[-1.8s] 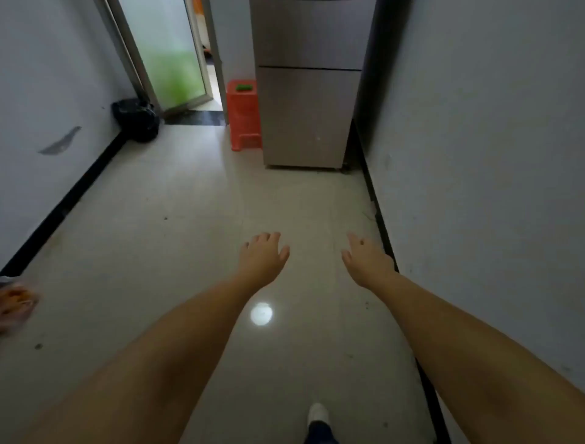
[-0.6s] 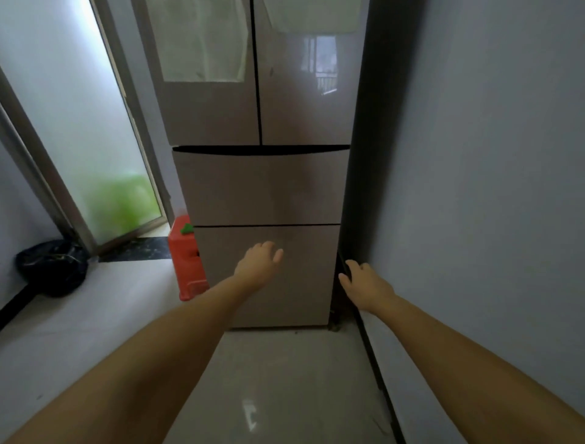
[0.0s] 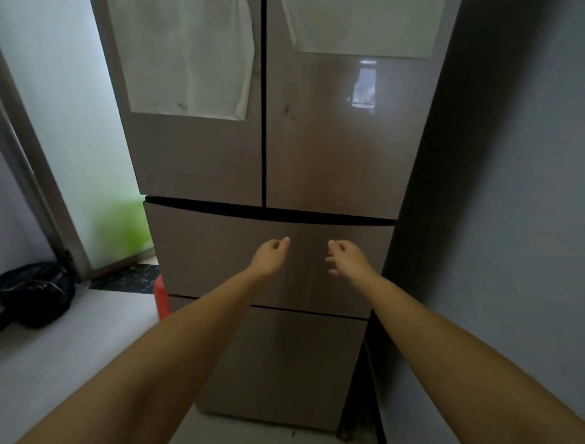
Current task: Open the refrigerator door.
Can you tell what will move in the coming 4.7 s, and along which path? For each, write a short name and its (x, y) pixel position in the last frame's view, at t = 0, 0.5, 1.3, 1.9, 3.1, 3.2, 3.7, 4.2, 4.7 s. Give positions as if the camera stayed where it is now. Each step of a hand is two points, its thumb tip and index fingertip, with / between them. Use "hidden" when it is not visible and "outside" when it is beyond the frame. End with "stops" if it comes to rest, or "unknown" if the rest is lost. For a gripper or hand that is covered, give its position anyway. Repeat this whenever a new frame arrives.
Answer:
right upper refrigerator door: (346, 92) (341, 103) (409, 115) (501, 73) (393, 122) (393, 122) (393, 122) (393, 122) hidden
left upper refrigerator door: (190, 92) (190, 92) (190, 92) (190, 92) (188, 77) (183, 82) (180, 94) (90, 82) (5, 31)
left hand: (287, 238)/(286, 246) (280, 193)/(293, 203) (337, 175)/(354, 175) (522, 209)/(514, 190) (222, 186)/(242, 197) (221, 186)/(242, 195) (204, 194)/(223, 208) (69, 208)/(88, 210) outside
right hand: (330, 240)/(329, 243) (322, 195)/(312, 203) (423, 240)/(427, 222) (509, 256)/(519, 219) (254, 163)/(270, 148) (250, 162)/(263, 144) (235, 181)/(256, 142) (202, 183)/(202, 153) (75, 190)/(62, 163)

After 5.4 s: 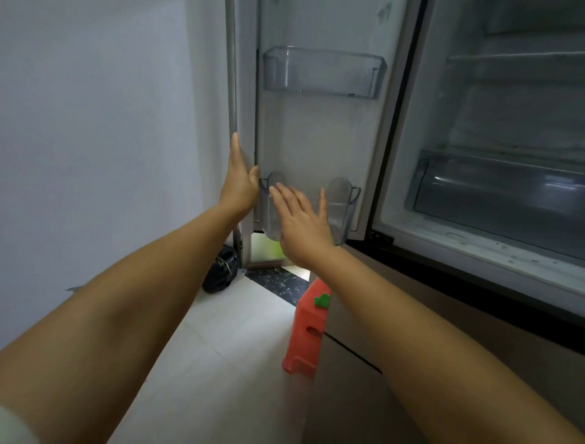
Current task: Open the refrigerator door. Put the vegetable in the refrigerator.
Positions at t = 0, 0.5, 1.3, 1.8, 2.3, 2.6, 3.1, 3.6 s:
left upper refrigerator door: (315, 101) (327, 146) hidden hidden hidden hidden hidden hidden
left hand: (254, 167)/(233, 136) (167, 391)/(166, 374) unknown
right hand: (289, 232)/(274, 181) (248, 375)/(237, 346) unknown

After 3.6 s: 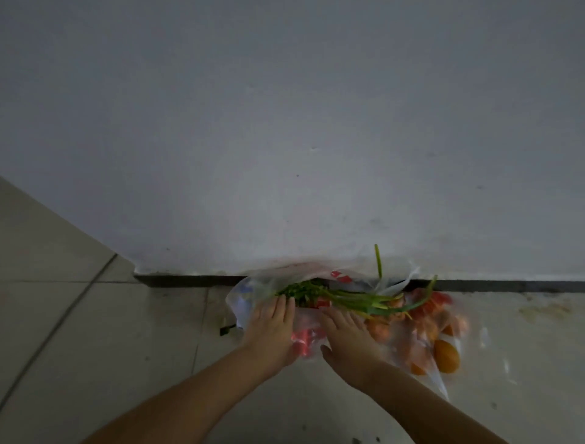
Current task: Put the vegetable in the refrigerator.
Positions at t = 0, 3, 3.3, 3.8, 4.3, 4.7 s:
bunch of leafy cilantro: (306, 293) (252, 359) (254, 367) (226, 395) hidden hidden
bunch of green onions: (370, 302) (328, 350) (346, 362) (478, 415) hidden hidden
clear plastic bag of soda cans: (297, 311) (291, 328) (291, 328) (291, 328) (291, 328) hidden
left hand: (300, 338)/(291, 291) (269, 322)/(267, 324) (269, 321)/(273, 327) (280, 285)/(270, 292) unknown
right hand: (324, 342)/(313, 308) (281, 298)/(278, 290) (297, 311)/(300, 313) (380, 243)/(379, 274) unknown

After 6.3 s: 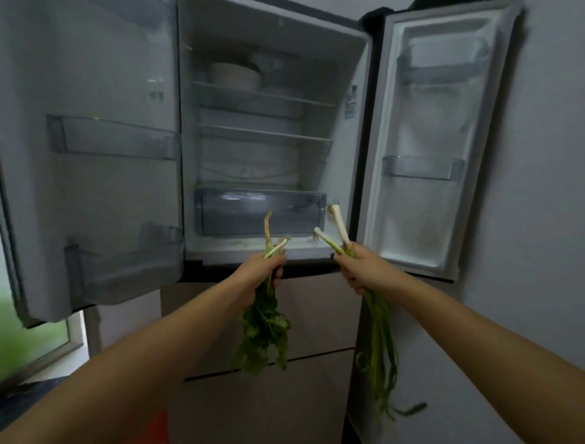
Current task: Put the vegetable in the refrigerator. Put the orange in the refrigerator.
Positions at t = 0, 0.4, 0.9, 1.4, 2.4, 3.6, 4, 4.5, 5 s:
bunch of leafy cilantro: (265, 313) (269, 221) (259, 201) (255, 204) (272, 173) (266, 180) stops
bunch of green onions: (377, 311) (328, 218) (320, 189) (277, 169) (280, 181) stops
left hand: (286, 257)/(284, 265) (279, 184)/(279, 187) (262, 172)/(263, 174) (249, 173)/(252, 176) (254, 150)/(256, 155) (249, 178)/(242, 167) (264, 171)/(257, 166) (263, 182)/(254, 177) (226, 333)/(208, 332)
right hand: (334, 253)/(334, 257) (301, 176)/(301, 178) (273, 160)/(273, 156) (246, 173)/(241, 165) (261, 170)/(259, 169) (265, 176)/(265, 166) (274, 172)/(278, 171) (279, 187)/(281, 184) (243, 311)/(239, 299)

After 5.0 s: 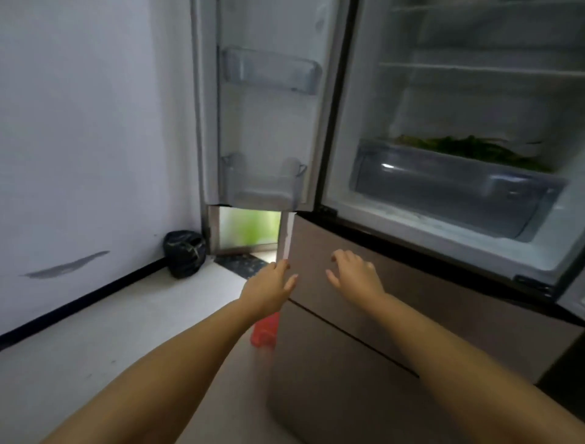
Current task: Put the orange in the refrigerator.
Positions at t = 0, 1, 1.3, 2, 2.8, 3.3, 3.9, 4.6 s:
left hand: (296, 274)/(289, 266) outside outside outside outside outside outside outside
right hand: (326, 266)/(332, 255) outside outside outside outside outside outside outside

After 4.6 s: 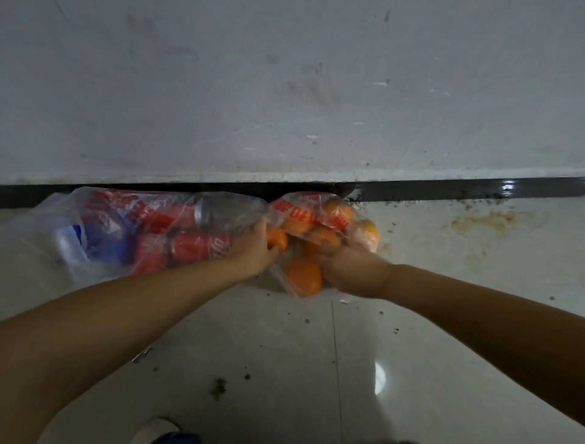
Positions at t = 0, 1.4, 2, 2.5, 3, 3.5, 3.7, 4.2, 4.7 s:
orange: (275, 240) (275, 240) (284, 258) (298, 229) hidden hidden hidden hidden hidden
orange: (303, 276) (303, 276) (294, 296) (340, 243) hidden hidden hidden hidden hidden
left hand: (281, 241)/(268, 216) (269, 237)/(285, 224) (282, 270)/(297, 238) (327, 259)/(294, 215) unknown
right hand: (320, 269)/(302, 254) (367, 236)/(349, 217) (291, 311)/(283, 269) (326, 260)/(355, 210) unknown

